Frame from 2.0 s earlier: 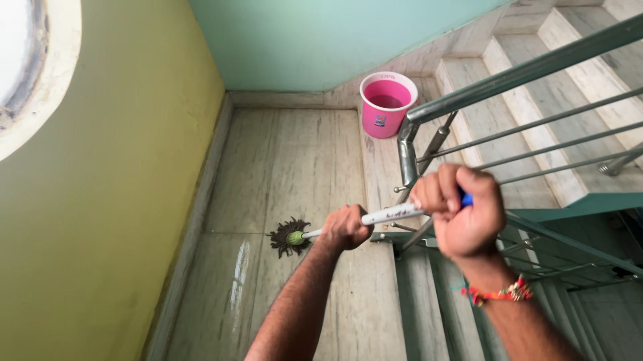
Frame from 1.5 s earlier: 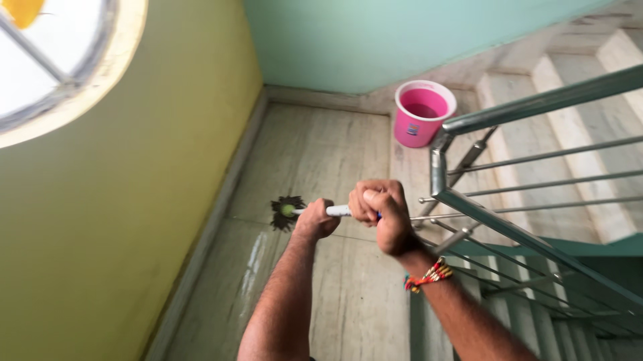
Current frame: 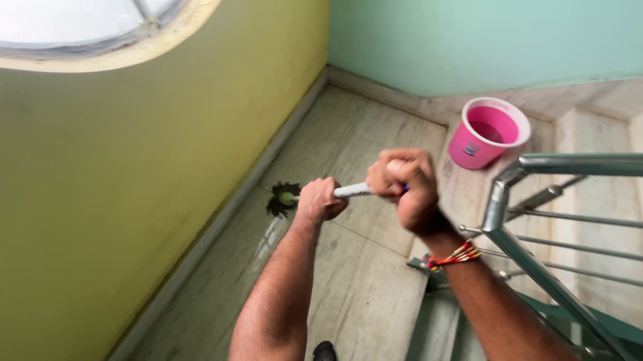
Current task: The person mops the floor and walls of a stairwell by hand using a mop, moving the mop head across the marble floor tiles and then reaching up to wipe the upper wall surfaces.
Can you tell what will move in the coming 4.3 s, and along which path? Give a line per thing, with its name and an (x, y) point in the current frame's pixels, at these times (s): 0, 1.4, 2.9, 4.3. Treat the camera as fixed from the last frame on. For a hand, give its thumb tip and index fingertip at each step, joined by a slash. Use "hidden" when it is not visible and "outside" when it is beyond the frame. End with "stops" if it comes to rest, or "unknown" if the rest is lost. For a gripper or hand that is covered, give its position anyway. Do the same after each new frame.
string mop with white handle: (342, 192) (331, 142) (319, 144) (301, 149)
left hand: (339, 199)/(336, 202) (324, 157)/(317, 162) (312, 157)/(308, 160) (296, 160)/(294, 168)
right hand: (393, 165)/(404, 187) (383, 46)/(394, 65) (365, 31)/(383, 44) (328, 35)/(348, 48)

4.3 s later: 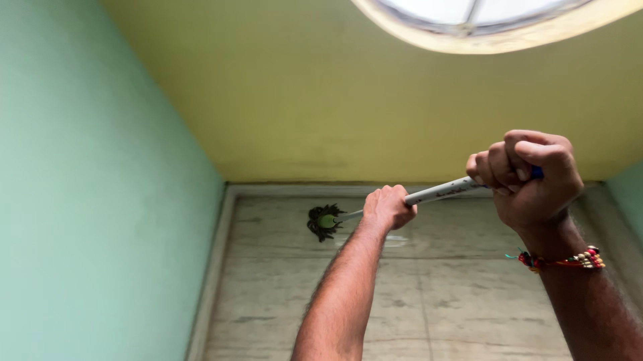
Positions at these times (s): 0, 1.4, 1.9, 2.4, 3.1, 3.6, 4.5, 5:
string mop with white handle: (413, 199) (310, 200) (290, 208) (381, 208) (387, 209) (292, 211) (297, 200) (287, 201)
left hand: (410, 205)/(402, 208) (315, 207)/(312, 206) (298, 218)/(292, 214) (380, 213)/(377, 213) (380, 216)/(375, 212) (297, 217)/(295, 213) (306, 200)/(303, 209) (300, 210)/(290, 206)
right hand: (525, 145)/(534, 174) (359, 158)/(372, 173) (323, 196)/(338, 209) (470, 189)/(484, 202) (475, 193)/(481, 210) (324, 199)/(334, 212) (339, 163)/(350, 183) (315, 183)/(330, 194)

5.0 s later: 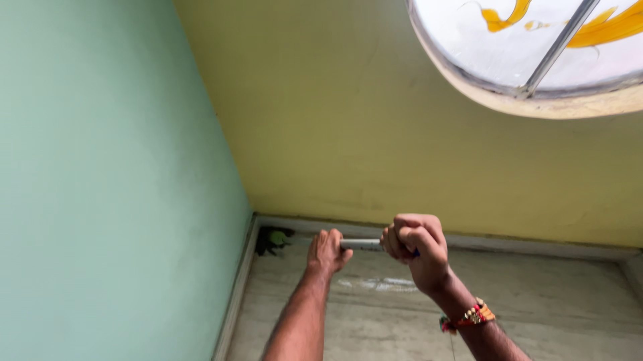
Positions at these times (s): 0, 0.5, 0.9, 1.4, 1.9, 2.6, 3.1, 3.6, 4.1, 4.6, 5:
string mop with white handle: (348, 244) (352, 245) (328, 250) (373, 257) (498, 283) (417, 271) (382, 273) (518, 299) outside outside (543, 297)
left hand: (347, 251)/(337, 244) (345, 247)/(341, 253) (327, 252)/(324, 256) (375, 258)/(363, 259) (487, 290)/(477, 285) (404, 274)/(394, 270) (371, 271)/(363, 270) (499, 297)/(487, 297) outside (619, 352)/(602, 347) (523, 297)/(507, 292)
right hand: (404, 238)/(417, 250) (423, 195)/(438, 208) (380, 241)/(389, 258) (453, 249)/(467, 269) outside (537, 273)/(544, 292) (480, 260)/(496, 278) outside outside outside outside

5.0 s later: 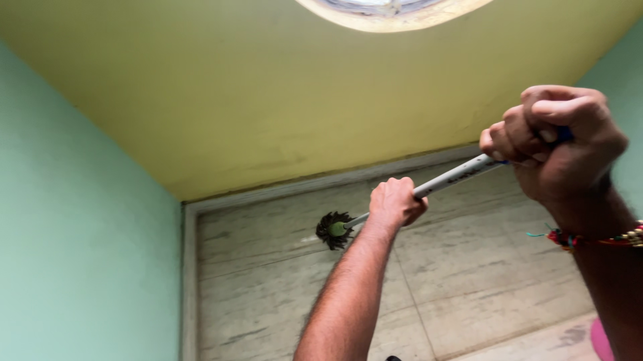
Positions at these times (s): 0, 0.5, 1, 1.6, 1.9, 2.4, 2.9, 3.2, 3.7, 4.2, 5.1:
string mop with white handle: (421, 191) (374, 204) (470, 208) (515, 201) (524, 205) (477, 196) (471, 153) (480, 148) (420, 155) (293, 181) (198, 220)
left hand: (418, 197)/(408, 199) (373, 208)/(367, 209) (457, 215)/(451, 215) (502, 215)/(498, 213) (507, 219)/(508, 221) (470, 210)/(469, 204) (467, 172)/(463, 169) (478, 170)/(472, 163) (413, 171)/(406, 172) (297, 189)/(294, 191) (211, 223)/(209, 236)
right hand: (542, 112)/(564, 137) (467, 129)/(486, 153) (630, 150)/outside outside outside (526, 197)/(530, 214) (513, 125)/(524, 140) (540, 107)/(550, 124) (511, 86)/(525, 105) (328, 96)/(349, 110) (192, 153)/(219, 162)

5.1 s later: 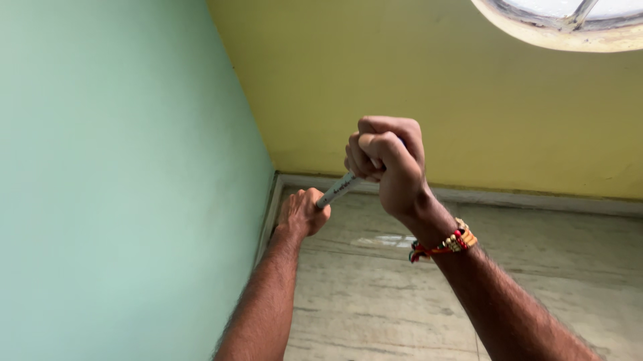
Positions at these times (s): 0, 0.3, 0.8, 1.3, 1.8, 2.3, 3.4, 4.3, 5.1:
string mop with white handle: (325, 201) (332, 197) (342, 212) (360, 236) (368, 234) (376, 233) (580, 273) (406, 256) (538, 291)
left hand: (318, 204)/(313, 215) (324, 201)/(321, 211) (344, 202)/(336, 224) (358, 233)/(355, 241) (356, 227)/(354, 241) (365, 229)/(363, 240) (558, 264)/(554, 271) (405, 251)/(398, 258) (518, 276)/(509, 283)
right hand: (371, 147)/(391, 161) (390, 142)/(408, 160) (405, 160)/(423, 176) (447, 162)/(467, 177) (455, 195)/(475, 213) (480, 186)/(493, 204) outside (538, 162)/(562, 214) outside

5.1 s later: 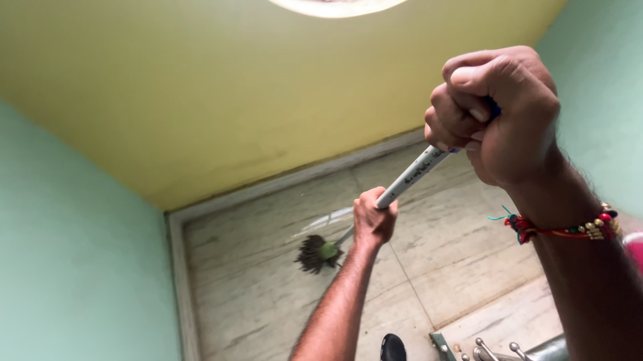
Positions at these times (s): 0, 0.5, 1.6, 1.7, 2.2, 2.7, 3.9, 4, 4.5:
string mop with white handle: (385, 201) (453, 186) (443, 192) (437, 198) (333, 207) (273, 227) (400, 179) (412, 175) (396, 171)
left hand: (388, 196)/(386, 205) (455, 195)/(450, 200) (444, 206)/(436, 214) (439, 209)/(430, 217) (348, 209)/(340, 218) (295, 218)/(292, 230) (404, 183)/(400, 188) (414, 182)/(413, 185) (398, 186)/(398, 189)
right hand: (475, 76)/(502, 108) (520, 121)/(546, 146) (545, 98)/(560, 133) (561, 82)/(575, 121) (380, 93)/(406, 130) (293, 114)/(325, 150) (508, 84)/(533, 106) (520, 93)/(545, 115) (472, 121)/(494, 132)

